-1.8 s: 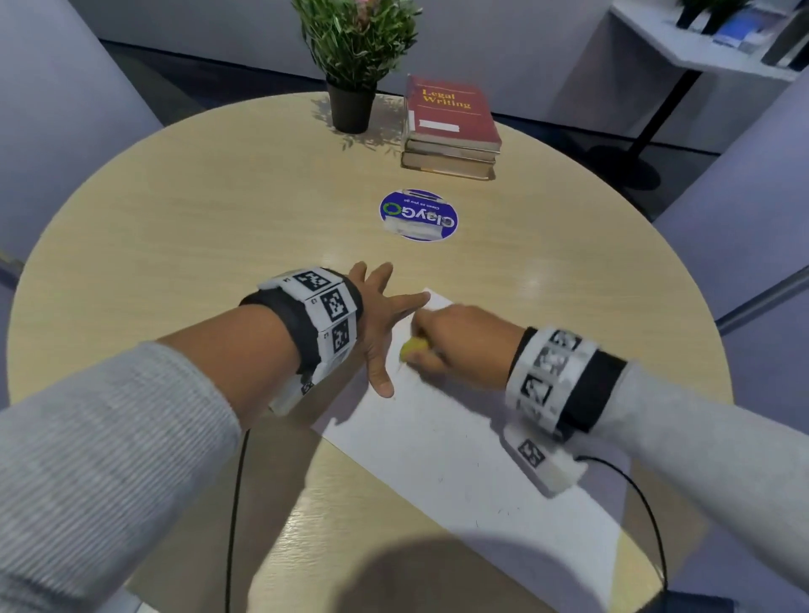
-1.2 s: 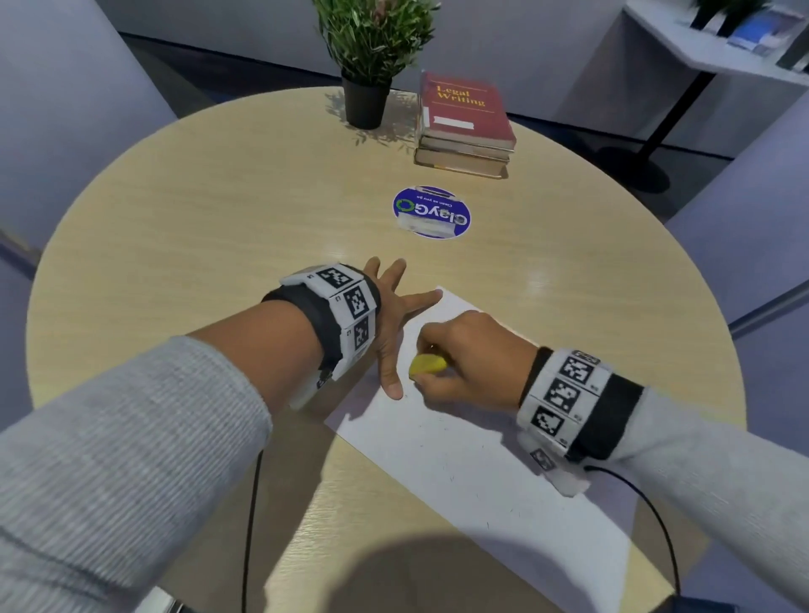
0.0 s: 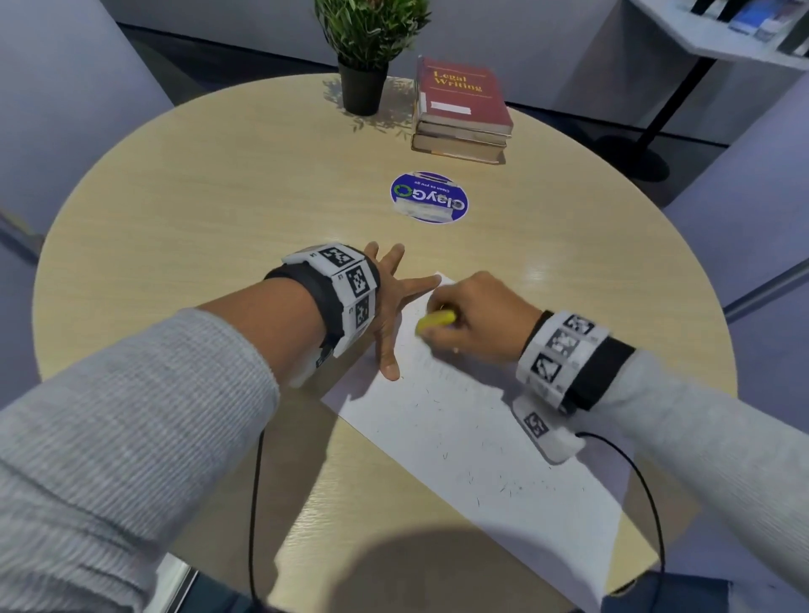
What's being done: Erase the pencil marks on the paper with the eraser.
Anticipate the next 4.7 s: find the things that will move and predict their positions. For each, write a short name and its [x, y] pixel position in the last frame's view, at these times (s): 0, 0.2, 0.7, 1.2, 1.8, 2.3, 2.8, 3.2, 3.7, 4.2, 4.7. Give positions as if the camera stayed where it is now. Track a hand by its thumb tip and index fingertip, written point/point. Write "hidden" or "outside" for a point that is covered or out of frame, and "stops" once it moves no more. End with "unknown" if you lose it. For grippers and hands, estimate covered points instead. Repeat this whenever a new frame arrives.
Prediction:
yellow eraser: [437, 321] [427, 345] [448, 319] [457, 320] [431, 348] [448, 325] [446, 335] [475, 296] [454, 346] [465, 326] [459, 332]
left hand: [393, 377]/[439, 272] [393, 378]/[437, 272] [394, 378]/[437, 274] [394, 393]/[438, 275] [396, 384]/[436, 273] [398, 384]/[437, 274] [394, 380]/[436, 274] [395, 383]/[437, 274] [396, 394]/[436, 275] [393, 387]/[436, 275] [405, 400]/[439, 277]
right hand: [424, 327]/[436, 328] [414, 358]/[428, 355] [438, 326]/[449, 323] [443, 326]/[455, 325] [423, 357]/[440, 359] [436, 331]/[447, 330] [433, 347]/[447, 347] [460, 303]/[472, 302] [442, 355]/[453, 354] [453, 335]/[461, 334] [448, 339]/[462, 341]

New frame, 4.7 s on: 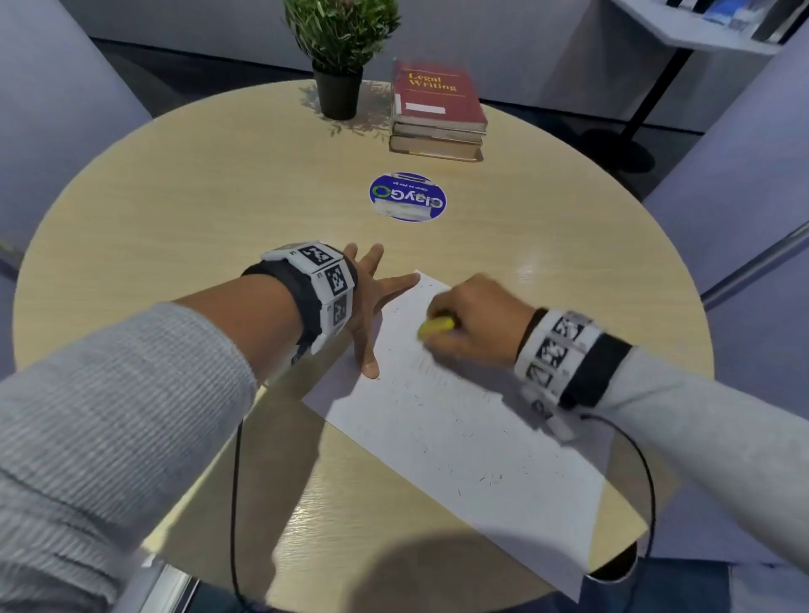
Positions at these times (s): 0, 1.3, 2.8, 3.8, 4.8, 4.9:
yellow eraser: [437, 326] [437, 339] [431, 365] [436, 352] stops
left hand: [384, 395]/[418, 274] [386, 390]/[418, 272] [424, 402]/[414, 284] stops
right hand: [426, 334]/[441, 336] [424, 348]/[431, 347] [416, 371]/[425, 363] [425, 358]/[433, 352] [428, 360]/[429, 355] [427, 360]/[425, 357]

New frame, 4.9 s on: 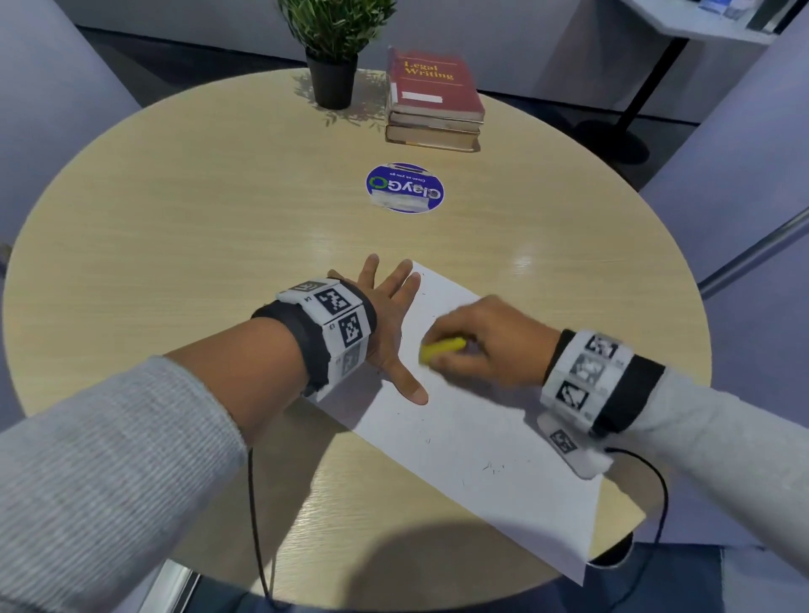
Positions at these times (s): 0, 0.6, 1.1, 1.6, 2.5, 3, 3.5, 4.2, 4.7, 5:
yellow eraser: [442, 348] [471, 305] [455, 341] [468, 326] [448, 363] [485, 306] [458, 319] [458, 327] [453, 347] [463, 346]
left hand: [424, 398]/[413, 276] [426, 399]/[414, 276] [424, 400]/[413, 277] [425, 400]/[412, 277] [424, 400]/[414, 277] [420, 394]/[416, 273] [446, 398]/[431, 286] [443, 401]/[430, 286] stops
right hand: [428, 352]/[426, 349] [453, 311]/[454, 310] [442, 351]/[438, 346] [453, 336]/[453, 331] [433, 369]/[427, 360] [468, 318]/[465, 291] [450, 324]/[457, 312] [446, 332]/[452, 321] [439, 353]/[443, 341] [450, 353]/[451, 341]

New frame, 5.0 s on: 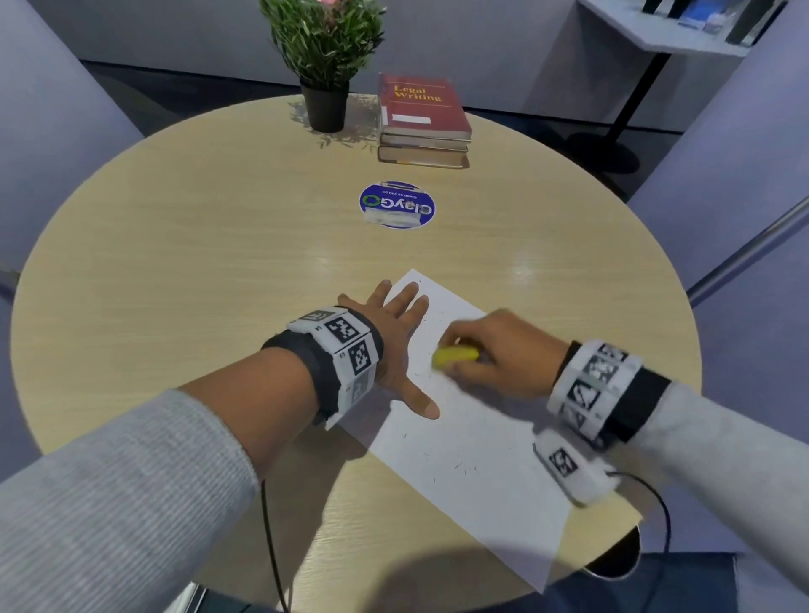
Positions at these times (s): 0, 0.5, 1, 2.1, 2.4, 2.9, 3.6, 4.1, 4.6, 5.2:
yellow eraser: [455, 355] [443, 383] [455, 348] [467, 331] [457, 332] [460, 337] [440, 367] [473, 332] [475, 327] [485, 326]
right hand: [442, 363]/[444, 351] [431, 390]/[430, 377] [446, 354]/[446, 345] [458, 328]/[465, 319] [446, 336]/[454, 323] [448, 338]/[451, 328] [433, 368]/[437, 355] [459, 334]/[463, 329] [455, 328]/[456, 322] [468, 325]/[471, 319]

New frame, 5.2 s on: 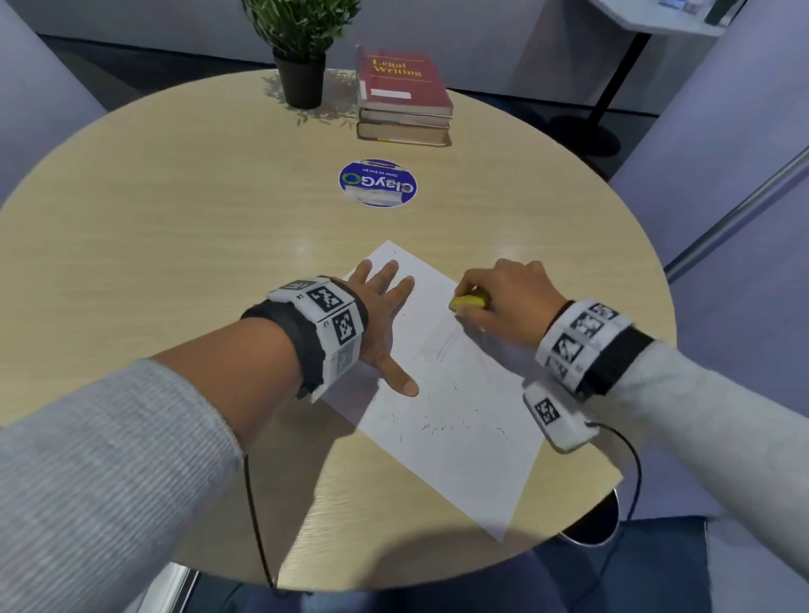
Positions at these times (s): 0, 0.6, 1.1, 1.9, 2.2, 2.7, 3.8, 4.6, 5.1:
yellow eraser: [468, 302] [468, 312] [461, 333] [472, 321] [458, 337] [489, 313] [449, 369] [424, 344] [494, 303]
white sheet of paper: [421, 374] [421, 374] [421, 374] [421, 374] [421, 374] [421, 374] [421, 374] [421, 374] [405, 357]
left hand: [412, 391]/[408, 277] [413, 391]/[409, 276] [412, 392]/[409, 277] [429, 399]/[431, 283] [430, 399]/[431, 284] [432, 397]/[431, 284] [432, 398]/[430, 284] [432, 397]/[429, 284] [414, 377]/[421, 253]
right hand: [451, 301]/[453, 296] [450, 309]/[455, 308] [442, 334]/[442, 328] [456, 316]/[457, 315] [448, 332]/[446, 329] [472, 308]/[471, 310] [436, 369]/[432, 362] [417, 344]/[412, 335] [487, 306]/[477, 288]

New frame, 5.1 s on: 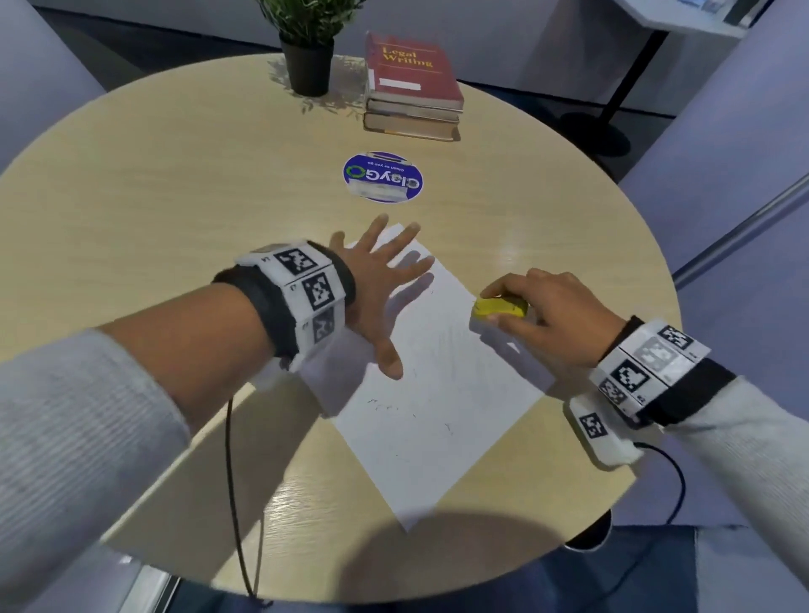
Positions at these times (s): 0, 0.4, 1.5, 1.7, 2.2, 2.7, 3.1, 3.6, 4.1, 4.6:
yellow eraser: [498, 308] [465, 311] [434, 342] [426, 371] [421, 358] [461, 318] [429, 351] [440, 323] [454, 318] [441, 363]
white sheet of paper: [404, 360] [405, 345] [413, 336] [414, 337] [414, 337] [404, 328] stops
left hand: [413, 382]/[425, 253] [451, 401]/[379, 320] [402, 413]/[407, 310] [402, 412]/[410, 306] [401, 413]/[418, 297] [394, 397]/[408, 293] [409, 411]/[424, 293] stops
right hand: [491, 311]/[482, 292] [457, 313]/[456, 298] [421, 347]/[425, 327] [415, 378]/[419, 357] [410, 363]/[414, 340] [447, 321]/[452, 305] [419, 357]/[427, 336] [430, 328]/[440, 313] [435, 328]/[444, 317] [425, 373]/[433, 361]

